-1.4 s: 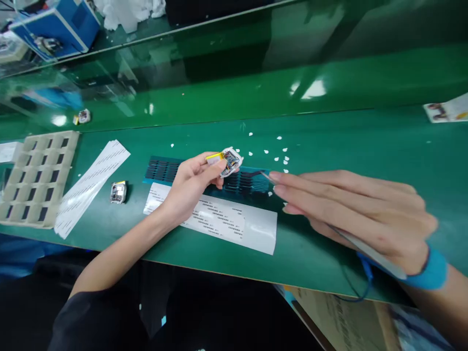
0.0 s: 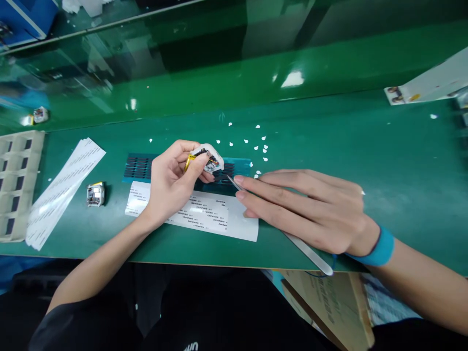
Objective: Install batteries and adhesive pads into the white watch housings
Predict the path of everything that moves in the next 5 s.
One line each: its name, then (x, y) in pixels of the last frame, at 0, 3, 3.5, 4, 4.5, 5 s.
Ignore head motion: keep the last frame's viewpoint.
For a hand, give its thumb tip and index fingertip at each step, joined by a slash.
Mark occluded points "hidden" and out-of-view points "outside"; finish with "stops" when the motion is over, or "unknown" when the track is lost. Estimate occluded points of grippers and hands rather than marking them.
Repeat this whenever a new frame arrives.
white watch housing with battery: (208, 159) (172, 143) (170, 131) (177, 136) (139, 103) (126, 101)
metal tweezers: (282, 230) (219, 190) (260, 215) (263, 217) (246, 219) (248, 224)
left hand: (219, 151)/(207, 155) (190, 139)/(168, 148) (178, 132)/(176, 133) (187, 138)/(181, 138) (130, 79)/(133, 83) (98, 196)/(97, 195)
right hand: (247, 204)/(239, 200) (244, 197)/(216, 203) (244, 202)/(225, 198) (242, 199)/(222, 197) (240, 209)/(214, 211) (245, 208)/(217, 212)

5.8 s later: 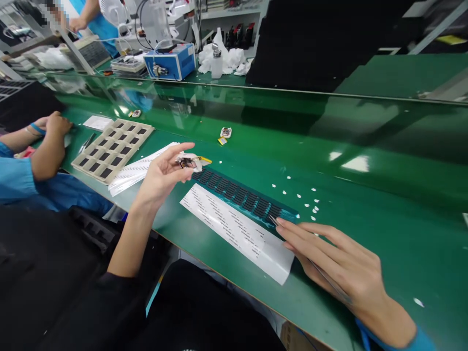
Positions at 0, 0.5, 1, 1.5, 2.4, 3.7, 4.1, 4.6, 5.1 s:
white watch housing with battery: (189, 163) (267, 179) (285, 224) (278, 227) (279, 234) (274, 231) (275, 232) (273, 238) (276, 233)
metal tweezers: (311, 261) (352, 254) (337, 267) (323, 279) (332, 267) (335, 227) (303, 251) (290, 255) (315, 225)
left hand: (198, 170)/(194, 149) (288, 176)/(274, 176) (303, 224)/(301, 227) (293, 226)/(295, 231) (308, 231)/(295, 236) (288, 223)/(285, 226) (288, 224)/(281, 221) (288, 234)/(275, 225) (284, 232)/(281, 224)
right hand: (296, 239)/(284, 226) (331, 234)/(311, 219) (302, 235)/(303, 220) (296, 237)/(293, 230) (306, 232)/(299, 229) (340, 218)/(328, 193) (309, 234)/(291, 225) (304, 239)/(287, 223) (289, 223)/(284, 229)

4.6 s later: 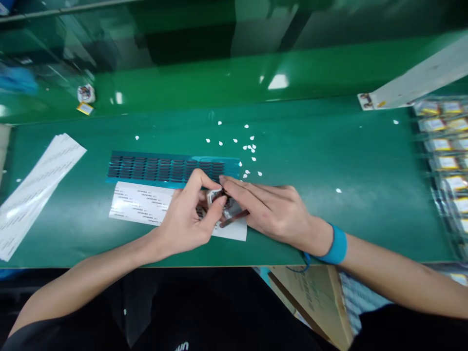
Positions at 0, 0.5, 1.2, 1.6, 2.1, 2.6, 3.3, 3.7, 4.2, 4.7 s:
white watch housing with battery: (219, 203) (219, 197) (218, 198) (222, 204) (197, 226) (206, 217) (219, 204) (248, 195) (246, 193) (238, 195)
metal tweezers: (235, 217) (246, 176) (245, 181) (249, 184) (263, 181) (247, 180) (314, 142) (320, 145) (305, 147) (295, 162)
left hand: (227, 196)/(214, 192) (224, 194)/(219, 187) (225, 192)/(211, 194) (230, 197)/(215, 195) (196, 224)/(208, 222) (203, 223)/(213, 221) (223, 205)/(232, 200) (248, 194)/(248, 181) (251, 200)/(249, 178) (242, 191)/(238, 183)
right hand: (243, 192)/(224, 183) (220, 188)/(222, 193) (223, 186)/(222, 196) (221, 194)/(226, 198) (253, 161)/(240, 196) (224, 184)/(233, 203) (298, 140)/(272, 161) (296, 143)/(272, 172) (277, 150)/(264, 176) (272, 159)/(259, 178)

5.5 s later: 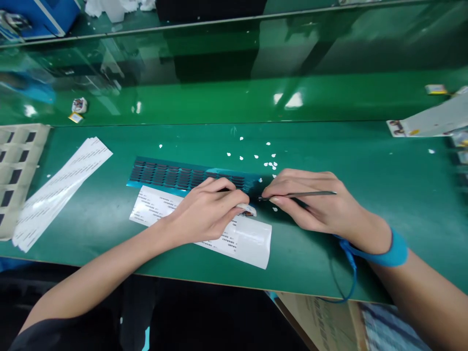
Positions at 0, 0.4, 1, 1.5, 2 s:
white watch housing with battery: (246, 210) (250, 215) (198, 149) (219, 177) (224, 183)
metal tweezers: (298, 194) (303, 216) (320, 234) (279, 246) (285, 252)
thin black adhesive strip: hidden hidden (244, 176) (224, 192) (227, 197)
left hand: (241, 207)/(244, 207) (242, 206)/(247, 206) (199, 153)/(200, 157) (227, 180)/(205, 191) (233, 187)/(215, 196)
right hand: (267, 196)/(262, 202) (269, 204)/(262, 205) (280, 205)/(259, 194) (247, 222)/(233, 224) (246, 223)/(235, 225)

